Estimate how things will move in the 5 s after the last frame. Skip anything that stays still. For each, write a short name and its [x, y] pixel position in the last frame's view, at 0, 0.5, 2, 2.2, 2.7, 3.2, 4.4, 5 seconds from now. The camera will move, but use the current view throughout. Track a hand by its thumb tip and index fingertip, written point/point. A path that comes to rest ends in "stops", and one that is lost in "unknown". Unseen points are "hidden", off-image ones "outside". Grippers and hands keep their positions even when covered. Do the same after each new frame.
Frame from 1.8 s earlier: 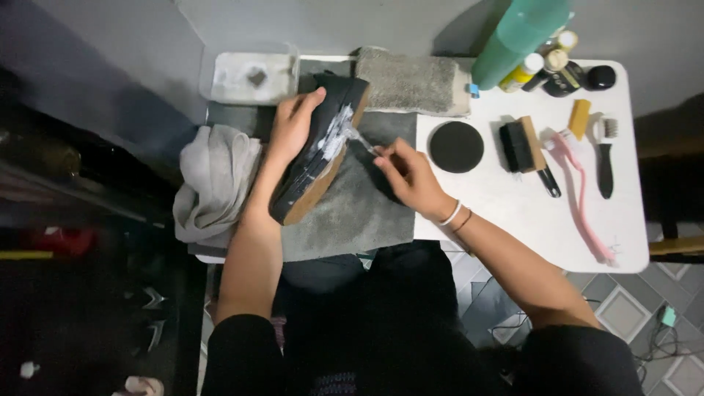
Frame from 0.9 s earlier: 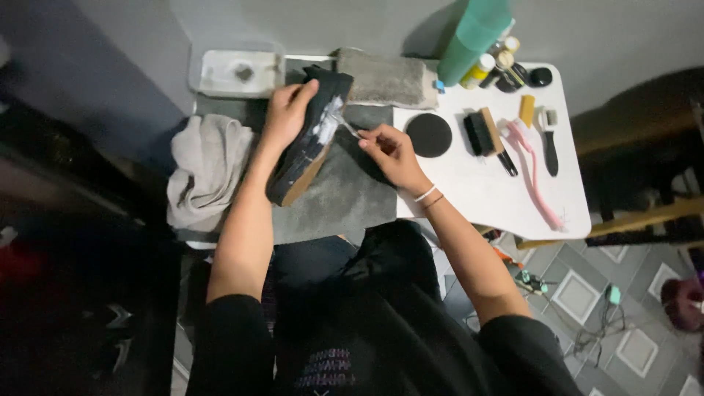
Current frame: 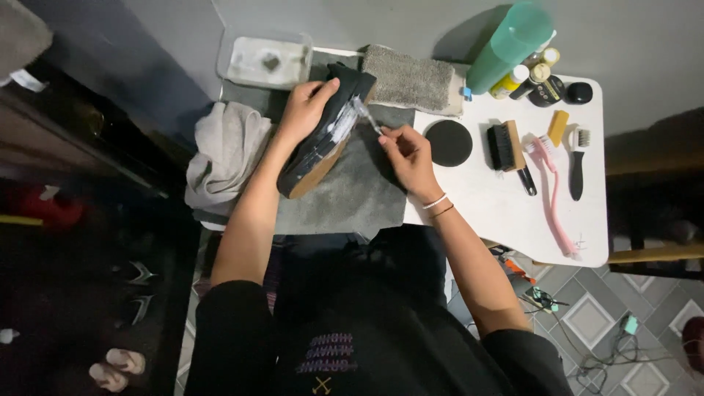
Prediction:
black sneaker with gum sole: [327, 132] [330, 134] [343, 130] stops
clear toothbrush: [375, 126] [375, 134] [388, 151] [388, 150] [394, 142] [390, 148] [387, 144] [374, 155]
left hand: [334, 86]/[333, 103] [339, 81]/[338, 99] [370, 90]/[338, 99] stops
right hand: [380, 138]/[383, 142] [376, 143]/[380, 147] [392, 159]/[397, 167] [394, 159]/[398, 168] [399, 155]/[405, 162] [396, 157]/[403, 167] [393, 154]/[398, 164] [380, 165]/[385, 175]

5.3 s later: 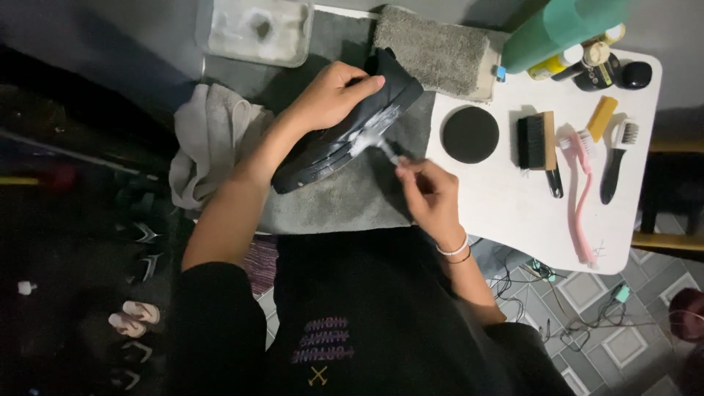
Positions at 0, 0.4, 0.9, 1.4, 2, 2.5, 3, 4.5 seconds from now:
clear toothbrush: [394, 158] [390, 159] [392, 168] [380, 164] [415, 142] [390, 162] [385, 155] [382, 169]
right hand: [404, 168]/[409, 179] [395, 173]/[399, 180] [399, 182]/[398, 189] [386, 178]/[389, 189] [420, 154]/[422, 163] [400, 176]/[398, 180] [390, 170]/[390, 168] [387, 184]/[386, 186]

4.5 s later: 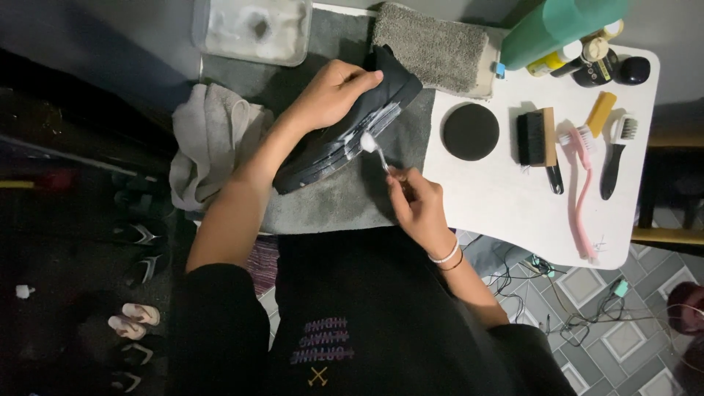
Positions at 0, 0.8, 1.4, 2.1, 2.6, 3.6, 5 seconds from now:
black sneaker with gum sole: [349, 128] [346, 132] [346, 129] [342, 129] [343, 121] [351, 168] [339, 163]
clear toothbrush: [385, 166] outside [343, 6] [350, 9] [428, 125] [434, 182] [425, 158]
left hand: [380, 74]/[345, 85] [380, 74]/[340, 91] [377, 74]/[339, 90] [373, 71]/[340, 90] [367, 69]/[359, 94] [388, 113]/[357, 137] [381, 109]/[352, 135]
right hand: [390, 181]/[389, 183] outside [370, 5]/outside [373, 15]/[364, 14] [435, 141]/[431, 128] [443, 190]/[437, 178] [431, 168]/[430, 180]

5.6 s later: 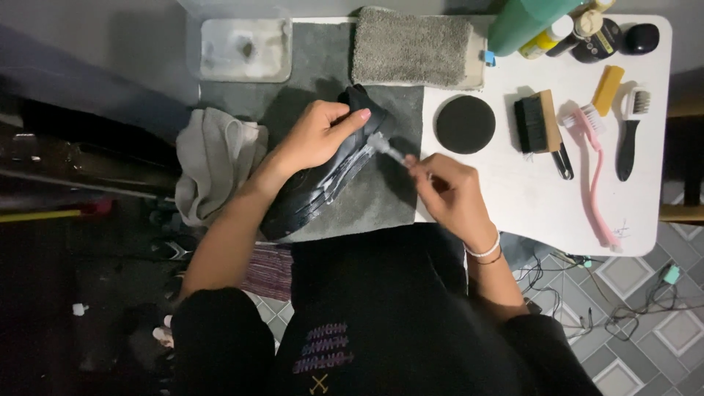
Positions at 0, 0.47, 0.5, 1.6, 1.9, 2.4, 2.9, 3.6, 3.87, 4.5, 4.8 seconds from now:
clear toothbrush: [400, 158] [405, 152] [406, 149] [403, 164] [394, 176] [396, 176] [394, 169] [376, 181] [358, 201] [337, 229] [378, 186]
left hand: [364, 111]/[333, 141] [363, 113]/[334, 141] [362, 113]/[335, 141] [362, 112]/[333, 141] [363, 114]/[334, 140] [362, 113]/[335, 141] [361, 109]/[337, 141] [358, 111]/[333, 141] [364, 113]/[323, 130] stops
right hand: [410, 169]/[406, 177] [412, 164]/[409, 171] [416, 160]/[413, 166] [410, 175]/[408, 185] [401, 185]/[397, 193] [402, 185]/[399, 193] [401, 178]/[397, 185] [382, 194]/[381, 197] [362, 216]/[364, 221] [346, 245]/[348, 248] [387, 200]/[390, 209]

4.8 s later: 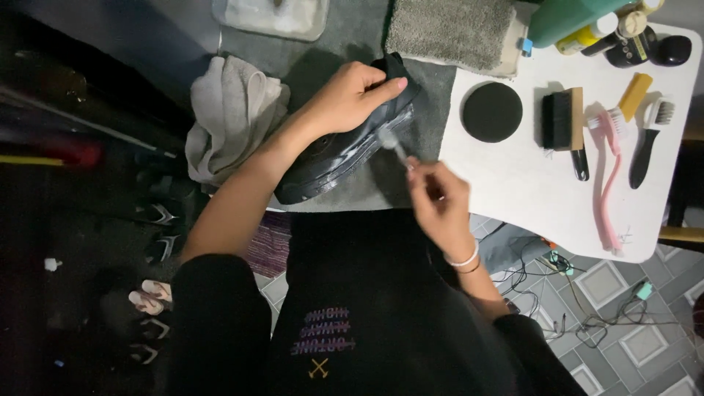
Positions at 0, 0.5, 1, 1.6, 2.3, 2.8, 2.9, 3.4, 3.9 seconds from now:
clear toothbrush: [404, 160] [399, 154] [381, 174] [441, 133] [428, 137] [428, 135] [432, 136] [427, 145] [433, 141]
left hand: [405, 83]/[360, 94] [403, 81]/[358, 94] [404, 82]/[359, 95] [402, 77]/[357, 93] [395, 78]/[361, 106] [399, 81]/[364, 107] [403, 84]/[370, 108] [405, 84]/[383, 107] [400, 84]/[380, 107]
right hand: [411, 175]/[413, 184] [407, 171]/[404, 171] [387, 193]/[386, 196] [447, 145]/[445, 143] [435, 148]/[432, 154] [432, 147]/[433, 155] [436, 146]/[436, 152] [434, 154]/[434, 161] [439, 151]/[437, 162]

